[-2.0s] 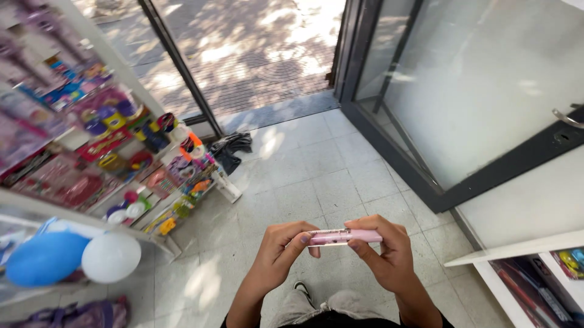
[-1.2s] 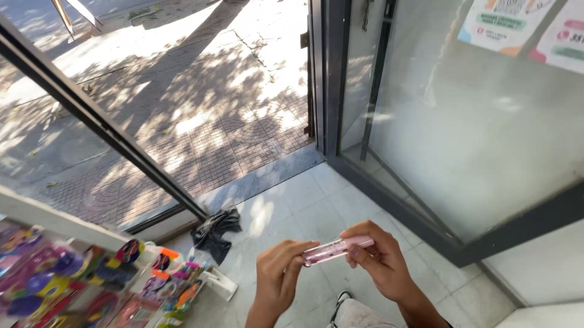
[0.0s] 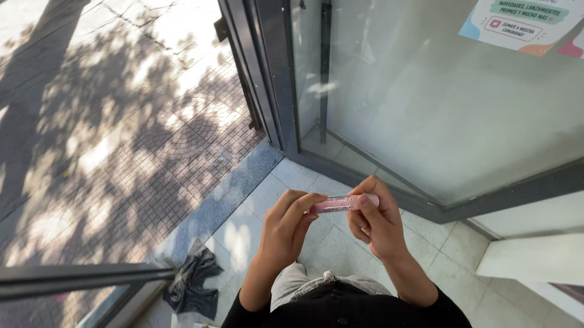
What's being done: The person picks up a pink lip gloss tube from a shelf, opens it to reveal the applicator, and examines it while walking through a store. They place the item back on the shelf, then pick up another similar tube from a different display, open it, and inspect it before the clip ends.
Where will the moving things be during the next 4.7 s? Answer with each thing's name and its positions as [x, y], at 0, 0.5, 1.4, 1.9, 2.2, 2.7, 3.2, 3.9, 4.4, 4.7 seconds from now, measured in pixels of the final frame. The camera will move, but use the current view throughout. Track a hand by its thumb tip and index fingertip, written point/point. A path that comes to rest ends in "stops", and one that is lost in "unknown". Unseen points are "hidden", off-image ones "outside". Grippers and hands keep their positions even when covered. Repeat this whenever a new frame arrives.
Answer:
pink lip gloss tube: [344, 203] [297, 192] [329, 206] [345, 204] [348, 218] [416, 294] outside outside outside hidden
left hand: [317, 215]/[323, 194] [271, 168]/[274, 189] [303, 199]/[300, 192] [309, 201]/[312, 183] [319, 203]/[322, 189] [390, 271]/[402, 254] outside outside outside unknown
right hand: [365, 195]/[355, 199] [304, 206]/[307, 193] [335, 218]/[340, 203] [362, 211]/[359, 202] [348, 229]/[361, 218] [431, 315]/[427, 301] outside outside outside unknown

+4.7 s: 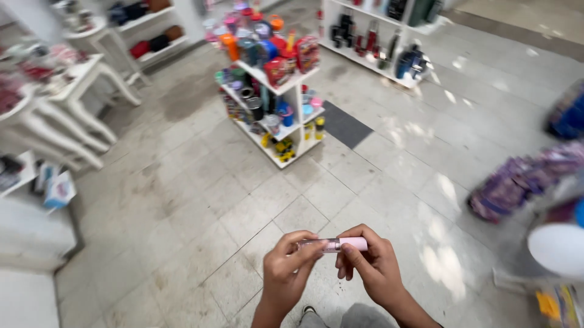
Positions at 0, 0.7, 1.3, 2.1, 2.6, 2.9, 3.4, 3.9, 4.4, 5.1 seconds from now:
pink lip gloss tube: [334, 245] [415, 231] [415, 241] [345, 240] [290, 281] [271, 301] [320, 240] [386, 228] [418, 238] [423, 242]
left hand: [321, 252]/[323, 238] [393, 222]/[391, 215] [398, 235]/[397, 239] [330, 247]/[326, 230] [273, 296]/[268, 305] [242, 323]/outside [295, 242]/[299, 232] [352, 225]/[360, 219] [389, 224]/[388, 234] [399, 249]/[406, 227]
right hand: [346, 245]/[339, 244] [422, 239]/[420, 228] [410, 250]/[424, 238] [356, 246]/[349, 224] [301, 284]/[293, 268] [277, 315]/[264, 307] [325, 248]/[322, 231] [394, 239]/[397, 222] [423, 249]/[428, 230] [431, 241]/[428, 245]

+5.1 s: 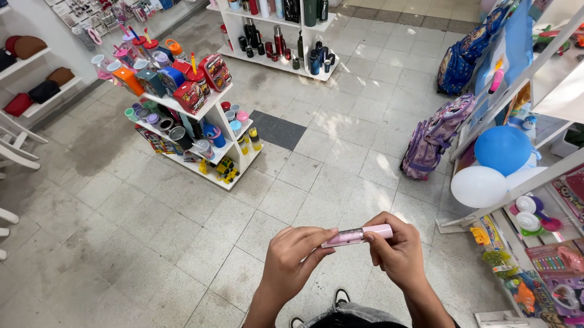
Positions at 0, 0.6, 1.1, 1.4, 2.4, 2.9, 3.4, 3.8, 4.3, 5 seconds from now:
pink lip gloss tube: [357, 236] [345, 252] [356, 241] [346, 244] [365, 243] [352, 248] [345, 244] [332, 239] [261, 233] [156, 138]
left hand: [336, 253]/[336, 230] [310, 245]/[312, 261] [332, 258]/[349, 248] [328, 248]/[328, 238] [337, 257]/[332, 242] [320, 248]/[326, 256] [318, 248]/[325, 242] [305, 249]/[303, 241] [246, 246]/[243, 235] [136, 151]/[142, 151]
right hand: [366, 231]/[365, 234] [350, 263]/[349, 246] [363, 241]/[359, 232] [357, 252]/[352, 236] [377, 240]/[368, 237] [361, 257]/[360, 242] [356, 250]/[351, 234] [341, 232]/[340, 238] [262, 239]/[262, 229] [169, 131]/[163, 130]

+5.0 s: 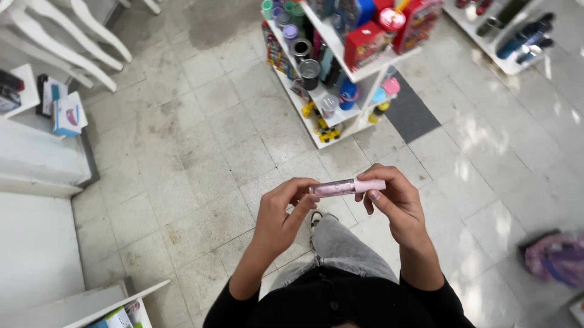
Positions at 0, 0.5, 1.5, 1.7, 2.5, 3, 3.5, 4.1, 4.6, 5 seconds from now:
pink lip gloss tube: [348, 188] [252, 67] outside outside outside outside outside outside outside outside
left hand: [315, 196]/[316, 185] [234, 70]/[230, 73] outside outside outside outside outside outside outside outside
right hand: [373, 190]/[363, 180] [269, 66]/[265, 63] outside outside outside outside outside outside outside outside

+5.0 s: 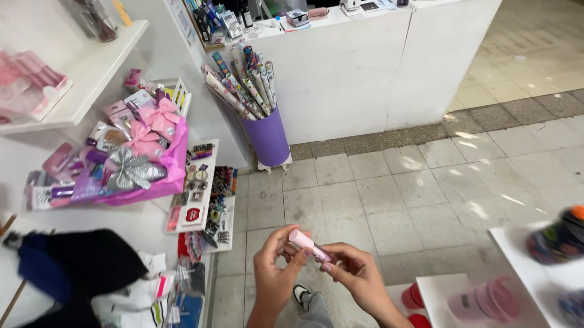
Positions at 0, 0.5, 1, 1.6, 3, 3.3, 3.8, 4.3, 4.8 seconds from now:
pink lip gloss tube: [310, 247] [229, 130] [20, 79] [17, 72] hidden hidden hidden hidden hidden
left hand: [308, 248]/[301, 228] [232, 134]/[219, 118] [32, 78]/outside [23, 70]/outside [138, 232]/[121, 242] [266, 323]/outside outside unknown
right hand: [327, 268]/[322, 252] [241, 142]/[241, 130] [131, 96]/[125, 91] [66, 83]/[28, 61] [131, 195]/[96, 196] [200, 277]/[172, 305] outside unknown

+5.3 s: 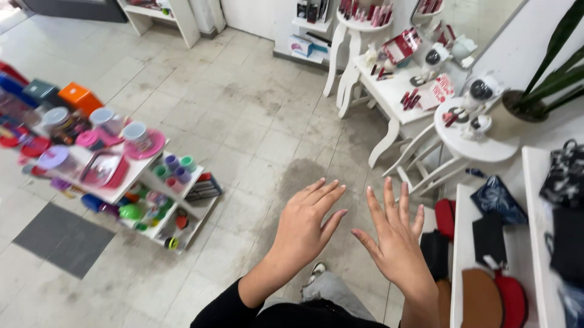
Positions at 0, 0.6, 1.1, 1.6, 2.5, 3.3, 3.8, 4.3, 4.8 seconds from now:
left hand: [342, 213]/[341, 188] [366, 89]/[354, 49] [362, 27]/[364, 0] [360, 27]/[360, 18] [365, 2]/outside outside outside outside outside
right hand: [353, 231]/[369, 189] [368, 84]/[385, 52] [371, 20]/outside [377, 8]/[378, 5] outside outside outside outside outside

